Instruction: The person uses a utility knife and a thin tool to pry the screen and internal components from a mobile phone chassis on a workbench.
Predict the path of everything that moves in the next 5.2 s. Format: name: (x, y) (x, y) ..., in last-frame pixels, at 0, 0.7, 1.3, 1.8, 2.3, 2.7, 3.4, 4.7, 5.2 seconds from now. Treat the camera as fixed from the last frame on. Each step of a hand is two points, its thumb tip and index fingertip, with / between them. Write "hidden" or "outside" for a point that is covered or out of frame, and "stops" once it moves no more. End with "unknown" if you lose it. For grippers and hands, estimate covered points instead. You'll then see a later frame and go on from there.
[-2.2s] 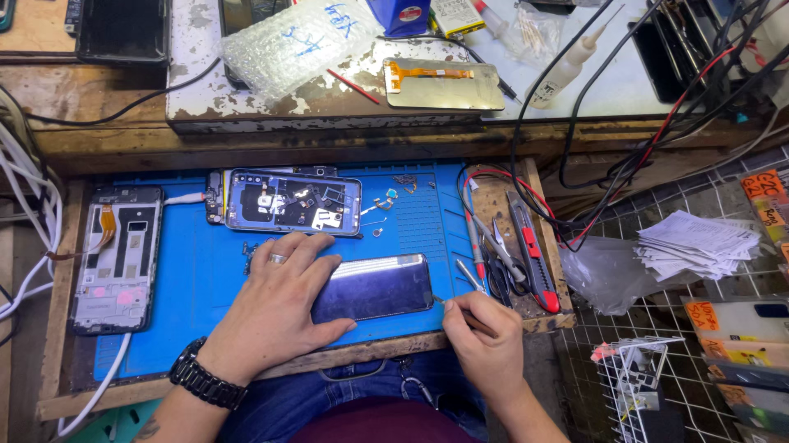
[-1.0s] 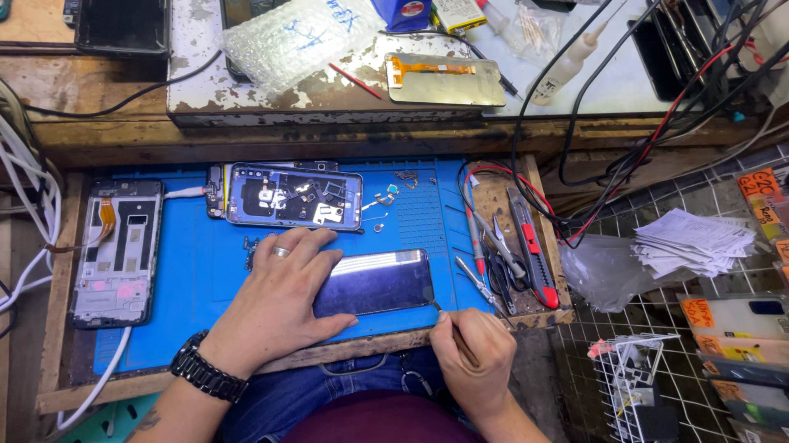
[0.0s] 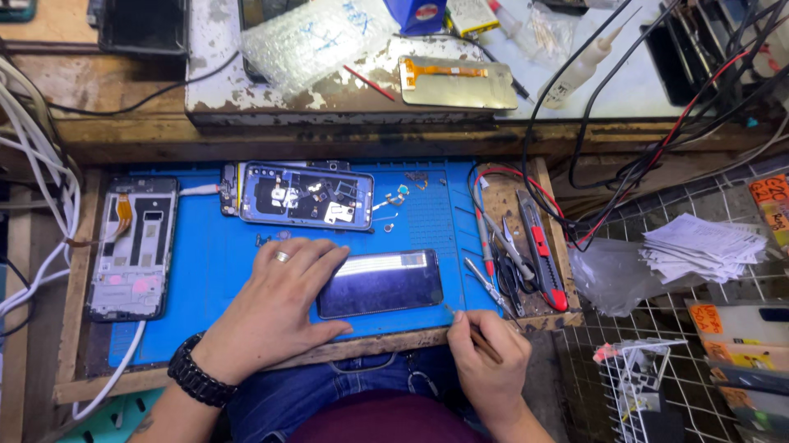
black phone screen panel: (378, 283) (374, 284) (373, 286) (385, 311) (412, 315) (407, 317) stops
thin brown pry tool: (476, 337) (460, 341) (468, 332) (471, 312) (487, 272) (471, 274) (458, 250) (453, 240) (453, 239)
left hand: (346, 330)/(342, 248) (341, 327)/(338, 246) (329, 335)/(330, 259) (379, 386)/(351, 293) (414, 412)/(408, 338) (399, 400)/(386, 286) (388, 401)/(377, 270) (385, 394)/(371, 271) (385, 394)/(371, 269)
right hand: (457, 316)/(462, 322) (446, 318)/(451, 329) (451, 313)/(456, 317) (455, 303)/(456, 296) (462, 272)/(460, 260) (448, 271)/(444, 261) (434, 248)/(431, 248) (428, 243)/(428, 243) (430, 242)/(429, 242)

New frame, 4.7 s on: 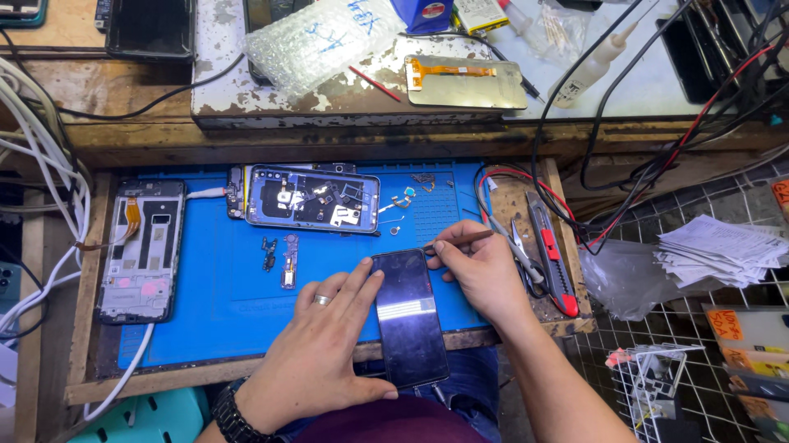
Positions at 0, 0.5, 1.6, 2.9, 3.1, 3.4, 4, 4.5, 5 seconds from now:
thin brown pry tool: (461, 241) (462, 240) (464, 250) (468, 257) (472, 266) (479, 290) (495, 352) (540, 218) (529, 210)
red and black utility knife: (552, 253) (552, 253) (552, 253) (552, 253) (552, 253) (552, 253) (552, 253) (548, 238) (544, 223)
left hand: (391, 397)/(378, 272) (391, 397)/(378, 271) (394, 393)/(377, 274) (395, 395)/(377, 276) (397, 397)/(380, 276) (397, 396)/(380, 276) (397, 400)/(380, 280) (392, 399)/(383, 286) (431, 345)/(374, 258)
right hand: (436, 244)/(435, 244) (438, 243)/(437, 243) (438, 250)/(437, 253) (441, 255)/(438, 259) (444, 264)/(443, 268) (448, 286)/(445, 288) (463, 348)/(458, 349) (513, 231)/(535, 227) (534, 243)/(551, 218)

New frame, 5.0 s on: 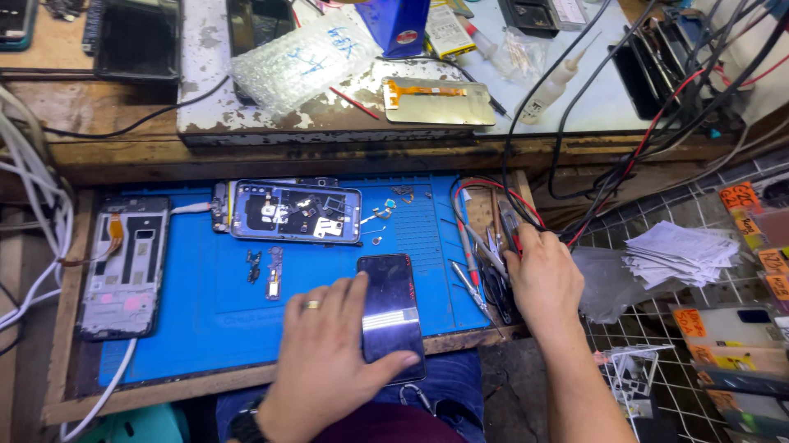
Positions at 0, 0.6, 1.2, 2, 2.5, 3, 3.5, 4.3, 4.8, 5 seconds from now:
black phone screen panel: (390, 319) (378, 311) (356, 302) (381, 302) (360, 306) stops
red and black utility knife: (515, 236) (552, 279) (507, 361) (530, 345) (492, 352) (477, 352) (466, 367) (463, 376) (463, 386) (462, 391)
left hand: (413, 355)/(357, 274) (376, 352)/(377, 270) (339, 345)/(363, 272) (376, 337)/(394, 270) (358, 343)/(369, 275) (357, 342)/(366, 274) (359, 342)/(359, 275) (360, 339)/(353, 276) stops
right hand: (508, 255)/(522, 231) (571, 275)/(572, 230) (460, 337)/(470, 315) (495, 321)/(496, 300) (453, 327)/(460, 313) (436, 328)/(449, 317) (428, 334)/(443, 325) (430, 340)/(439, 337) (432, 346)/(441, 347) (432, 349)/(441, 352)

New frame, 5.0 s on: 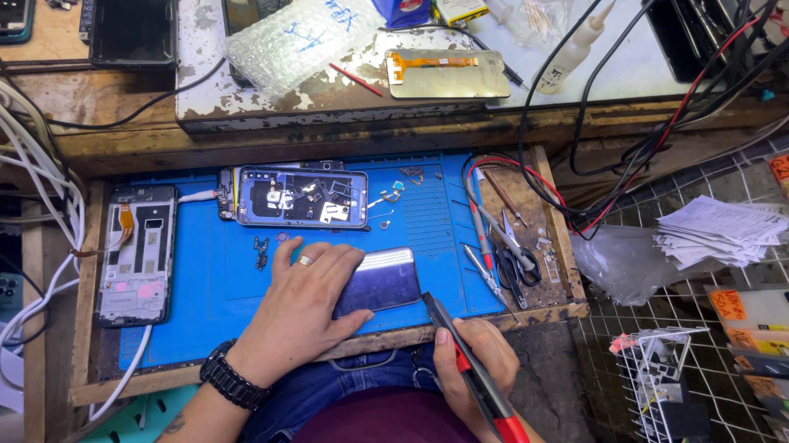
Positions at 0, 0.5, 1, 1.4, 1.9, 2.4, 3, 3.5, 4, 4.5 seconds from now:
black phone screen panel: (364, 282) (364, 283) (382, 309) (389, 315) (387, 322) (387, 324) (393, 330) (404, 332) stops
red and black utility knife: (473, 372) (453, 373) (505, 321) (511, 305) (505, 319) (502, 332) (485, 342) (485, 320) (483, 329) (472, 341)
left hand: (369, 315)/(358, 255) (369, 315)/(360, 255) (404, 331)/(375, 265) (418, 346)/(379, 278) (382, 405)/(366, 304) (381, 408)/(362, 309) (403, 417)/(368, 318) (439, 420)/(381, 330) (427, 410)/(382, 328) (428, 412)/(385, 329)
right hand: (443, 328)/(452, 331) (428, 339)/(441, 338) (461, 292)/(469, 293) (465, 293)/(470, 282) (463, 304)/(471, 289) (461, 308)/(469, 294) (449, 308)/(462, 301) (448, 292)/(461, 284) (447, 297)/(460, 288) (442, 304)/(455, 300)

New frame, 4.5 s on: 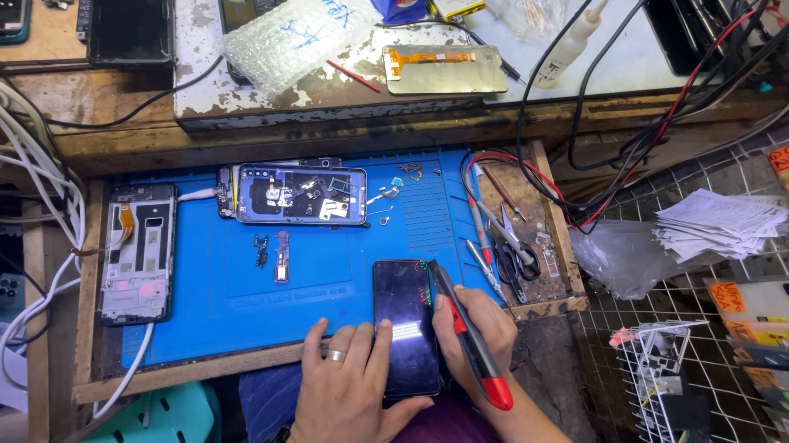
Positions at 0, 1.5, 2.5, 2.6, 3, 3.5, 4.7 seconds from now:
red and black utility knife: (470, 335) (468, 340) (482, 361) (483, 366) (485, 380) (488, 393) (491, 421)
right hand: (439, 298)/(452, 295) (438, 309)/(454, 303) (449, 324)/(461, 324) (451, 326)/(461, 330) (453, 339)/(466, 341) (457, 359)/(469, 357) (464, 392)/(482, 385)

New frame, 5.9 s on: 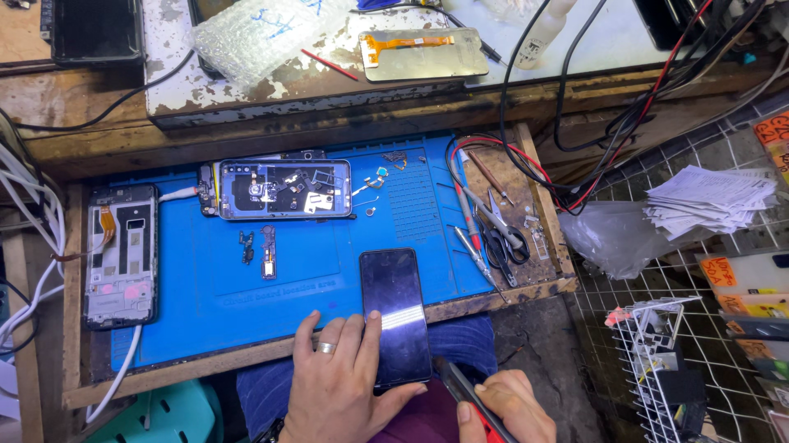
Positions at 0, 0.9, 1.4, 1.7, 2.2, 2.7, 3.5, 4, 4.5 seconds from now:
red and black utility knife: (483, 420) (484, 310) (473, 309) (474, 310) (468, 314) (470, 332) (477, 374) (479, 397) (481, 409)
right hand: (465, 396)/(478, 392) (446, 281)/(455, 258) (438, 280)/(447, 259) (438, 281)/(447, 260) (433, 284)/(444, 264) (436, 301)/(447, 278) (442, 345)/(455, 322) (449, 372)/(460, 347) (456, 387)/(467, 363)

